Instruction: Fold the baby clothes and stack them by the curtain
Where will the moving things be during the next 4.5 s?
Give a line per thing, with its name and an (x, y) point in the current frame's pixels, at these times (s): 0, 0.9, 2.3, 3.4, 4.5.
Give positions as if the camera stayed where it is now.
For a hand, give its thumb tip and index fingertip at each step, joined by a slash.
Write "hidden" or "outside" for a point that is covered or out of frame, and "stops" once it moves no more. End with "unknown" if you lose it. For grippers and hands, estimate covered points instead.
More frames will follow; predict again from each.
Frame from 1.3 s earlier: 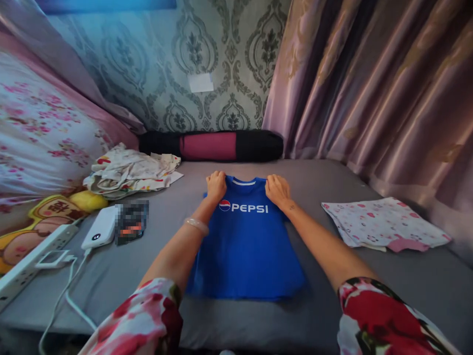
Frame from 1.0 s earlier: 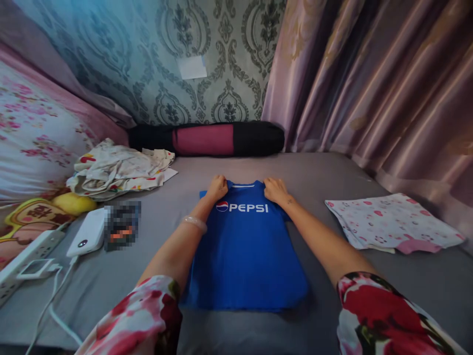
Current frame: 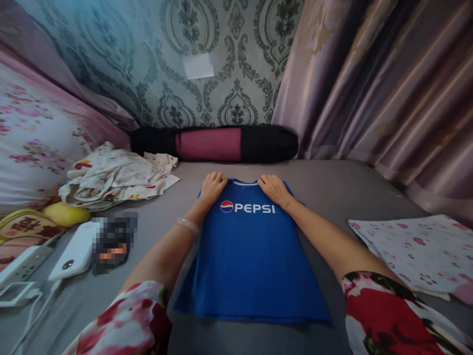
blue Pepsi baby T-shirt: (248, 248) (246, 243) (248, 241) (246, 238) (250, 240)
left hand: (225, 182)/(227, 183) (208, 183)/(210, 184) (205, 188)/(204, 187) (185, 267)/(181, 263) (186, 296)/(191, 272)
right hand: (263, 183)/(260, 184) (284, 188)/(278, 187) (299, 191)/(297, 191) (314, 278)/(306, 264) (314, 286)/(308, 283)

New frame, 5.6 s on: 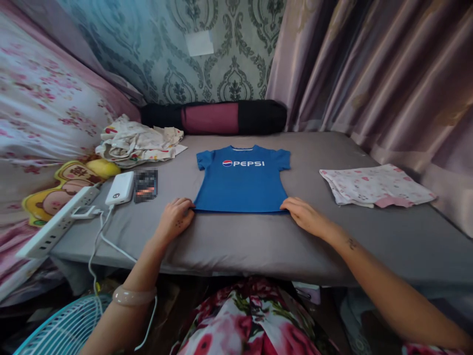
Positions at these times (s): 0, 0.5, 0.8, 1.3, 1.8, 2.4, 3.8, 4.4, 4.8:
left hand: (192, 210)/(197, 208) (227, 192)/(231, 187) (233, 193)/(232, 183) (241, 185)/(235, 177) (247, 186)/(241, 177) (238, 182)/(229, 174) (233, 178)/(221, 172) (234, 180)/(218, 173) (229, 178)/(222, 171)
right hand: (292, 210)/(276, 211) (261, 193)/(255, 188) (258, 193)/(258, 182) (252, 184)/(254, 175) (265, 156)/(275, 153) (250, 153)/(256, 149) (230, 145)/(230, 147) (230, 143)/(230, 144) (223, 154)/(225, 150)

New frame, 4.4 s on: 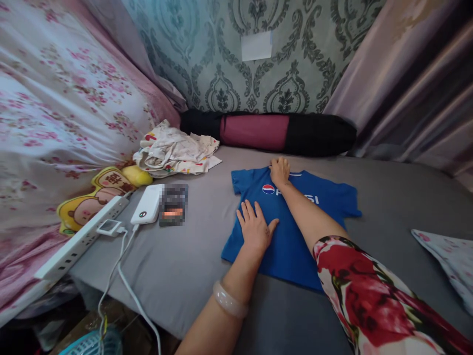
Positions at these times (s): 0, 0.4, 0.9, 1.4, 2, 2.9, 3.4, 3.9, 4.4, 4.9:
left hand: (277, 219)/(255, 203) (272, 216)/(262, 203) (280, 222)/(264, 203) (279, 222)/(264, 204) (336, 210)/(331, 210) (350, 204)/(355, 201) (336, 186)/(336, 184) (310, 186)/(307, 184) (308, 188)/(295, 181) (298, 190)/(295, 177)
right hand: (272, 165)/(271, 165) (263, 178)/(265, 172) (272, 195)/(274, 184) (313, 235)/(307, 219) (359, 230)/(349, 229) (346, 265)/(360, 279) (349, 274)/(346, 264) (339, 272)/(331, 258) (331, 279)/(320, 274) (327, 213)/(318, 204)

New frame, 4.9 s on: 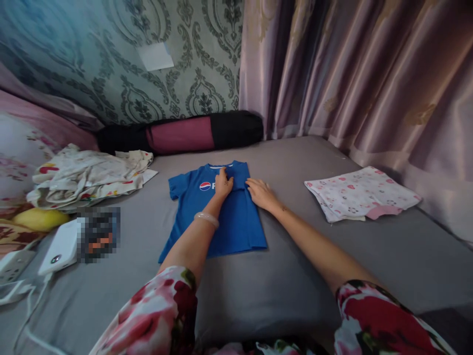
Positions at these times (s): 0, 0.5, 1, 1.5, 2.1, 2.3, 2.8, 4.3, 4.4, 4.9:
left hand: (231, 177)/(227, 167) (231, 179)/(232, 168) (232, 180)/(234, 168) (235, 181)/(241, 179) (228, 181)/(232, 174) (224, 180)/(229, 173) (221, 183)/(224, 177) (180, 202)/(181, 196) (174, 204)/(175, 199) (177, 205)/(179, 213)
right hand: (250, 188)/(245, 183) (246, 179)/(245, 173) (244, 168)/(244, 164) (245, 168)/(244, 163) (238, 168)/(238, 161) (232, 172)/(238, 165) (231, 173)/(239, 166) (179, 175)/(183, 176) (169, 182)/(174, 181) (178, 181)/(178, 177)

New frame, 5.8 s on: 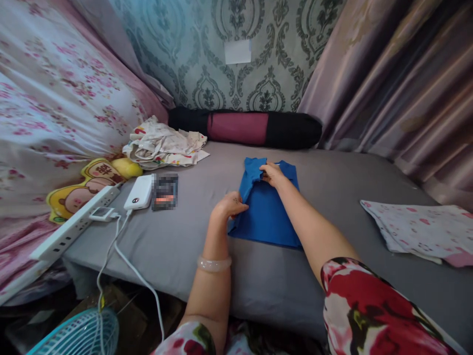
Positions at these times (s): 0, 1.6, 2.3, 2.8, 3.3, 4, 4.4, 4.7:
left hand: (246, 208)/(243, 210) (250, 195)/(251, 195) (249, 194)/(251, 193) (249, 194)/(251, 194) (248, 192)/(251, 192) (248, 192)/(250, 192) (246, 189)/(249, 190) (245, 188)/(247, 190)
right hand: (260, 170)/(259, 165) (252, 159)/(249, 159) (266, 165)/(267, 168) (271, 171)/(270, 170) (264, 172)/(268, 165) (249, 173)/(250, 176) (248, 163)/(247, 163) (241, 168)/(247, 162)

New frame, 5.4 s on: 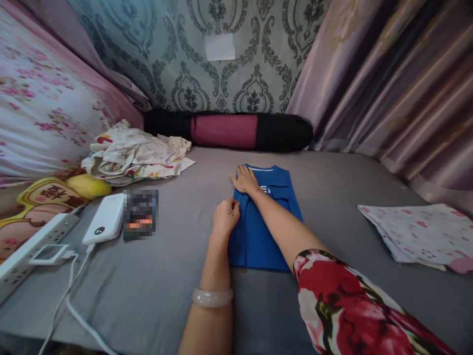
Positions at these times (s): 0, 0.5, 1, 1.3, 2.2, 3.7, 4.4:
blue Pepsi baby T-shirt: (265, 215) (265, 215) (265, 215) (265, 215) (265, 215) (273, 221) (271, 217)
left hand: (238, 204)/(240, 206) (238, 204)/(240, 204) (236, 203)/(239, 206) (235, 203)/(238, 205) (239, 226)/(243, 222) (260, 271)/(254, 250) (241, 254)/(249, 241)
right hand: (232, 175)/(238, 168) (263, 174)/(270, 168) (262, 173)/(265, 169) (237, 181)/(242, 173) (300, 230)/(296, 213) (302, 274)/(294, 258) (317, 264)/(295, 254)

